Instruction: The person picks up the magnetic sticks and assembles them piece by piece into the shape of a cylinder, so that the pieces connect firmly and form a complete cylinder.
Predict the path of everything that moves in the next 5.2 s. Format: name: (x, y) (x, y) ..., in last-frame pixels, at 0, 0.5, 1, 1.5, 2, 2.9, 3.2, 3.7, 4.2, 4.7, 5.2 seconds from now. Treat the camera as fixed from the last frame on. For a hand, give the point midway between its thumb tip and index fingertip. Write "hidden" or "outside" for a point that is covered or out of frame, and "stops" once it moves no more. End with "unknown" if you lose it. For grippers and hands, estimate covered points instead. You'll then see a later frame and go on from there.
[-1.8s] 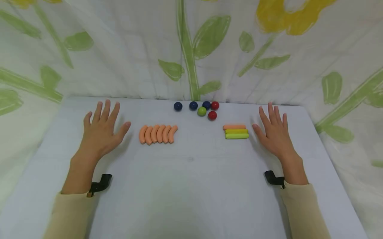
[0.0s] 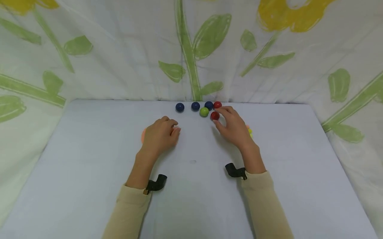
red magnetic ball: (215, 116) (214, 117) (211, 120) (208, 123) (203, 125) (195, 129) stops
curved peach magnetic stick: (176, 135) (179, 134) (182, 137) (183, 135) (187, 136) (186, 136) (186, 136) (187, 139) stops
left hand: (175, 127) (177, 132) (179, 138) (183, 134) (188, 134) stops
right hand: (212, 117) (211, 118) (209, 121) (204, 123) (200, 125) (192, 131) (192, 130) (191, 129) (197, 120) (196, 115) (201, 116)

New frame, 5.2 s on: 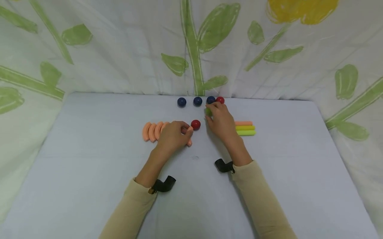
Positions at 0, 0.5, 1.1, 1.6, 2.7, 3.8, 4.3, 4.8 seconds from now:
red magnetic ball: (196, 125) (196, 125) (196, 125) (196, 125) (196, 125) (192, 124) (188, 125) (187, 128)
green magnetic ball: (208, 112) (208, 116) (207, 117) (206, 131) (197, 148) (198, 147) (203, 145) (207, 142)
left hand: (189, 130) (189, 129) (188, 129) (188, 129) (188, 129) (185, 124) (175, 122) (170, 129)
right hand: (203, 112) (204, 115) (203, 117) (203, 132) (194, 150) (195, 149) (198, 146) (202, 144)

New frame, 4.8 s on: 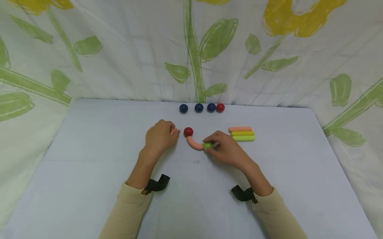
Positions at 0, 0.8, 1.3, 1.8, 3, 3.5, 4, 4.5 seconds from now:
red magnetic ball: (189, 132) (188, 136) (189, 149) (189, 149) (188, 150) stops
curved peach magnetic stick: (194, 144) (198, 147) (203, 152) (203, 153) (202, 153) (202, 152) (202, 152) (200, 153)
curved peach magnetic stick: (174, 131) (179, 132) (181, 133) (186, 136) stops
left hand: (172, 133) (178, 132) (181, 132) (185, 136) (188, 131) stops
right hand: (203, 148) (205, 145) (209, 143) (208, 144) (208, 143) (207, 141) (207, 142) (208, 128)

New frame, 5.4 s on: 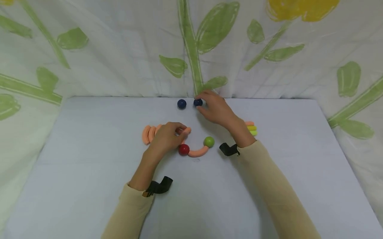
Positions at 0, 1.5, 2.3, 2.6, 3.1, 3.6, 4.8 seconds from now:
dark blue magnetic ball: (198, 103) (200, 117) (200, 126) (199, 126) (196, 127) stops
right hand: (193, 104) (197, 118) (197, 127) (196, 127) (194, 128) (200, 128) (187, 157)

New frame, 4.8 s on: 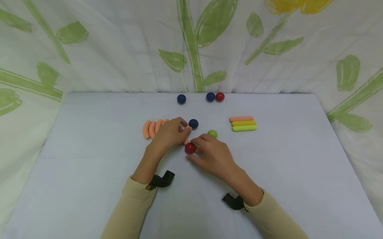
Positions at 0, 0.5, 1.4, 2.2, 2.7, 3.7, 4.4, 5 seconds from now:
red magnetic ball: (190, 148) (190, 148) (198, 148) (204, 145) (212, 141) (215, 136) stops
green magnetic ball: (212, 134) (212, 134) (212, 128) (206, 122) (200, 120) (196, 120) stops
dark blue magnetic ball: (193, 123) (193, 124) (190, 125) (185, 128) (187, 137) (190, 140) stops
curved peach magnetic stick: (186, 136) (186, 137) (187, 138) (190, 142) (198, 146) (203, 146) stops
curved peach magnetic stick: hidden hidden hidden (169, 123) (170, 123) (173, 123) (181, 126) (185, 128)
left hand: (186, 128) (194, 123) (174, 120) (167, 122) (169, 122) (173, 122) (183, 122) (186, 122)
right hand: (187, 151) (185, 150) (192, 150) (199, 147) (207, 143) (209, 137) stops

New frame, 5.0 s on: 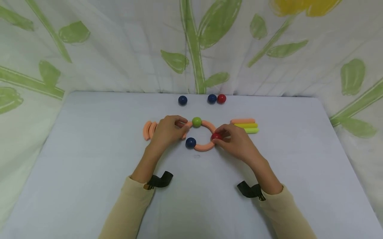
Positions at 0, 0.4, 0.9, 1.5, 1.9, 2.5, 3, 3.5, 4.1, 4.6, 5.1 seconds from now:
straight lime green magnetic stick: (250, 131) (250, 131) (250, 131) (250, 131) (250, 131) (250, 131) (250, 131) (250, 131) (250, 131) (244, 132) (241, 135)
right hand: (211, 138) (211, 138) (211, 138) (211, 134) (209, 135) (210, 134) (211, 135) (212, 137) (230, 130) (239, 133) (237, 136)

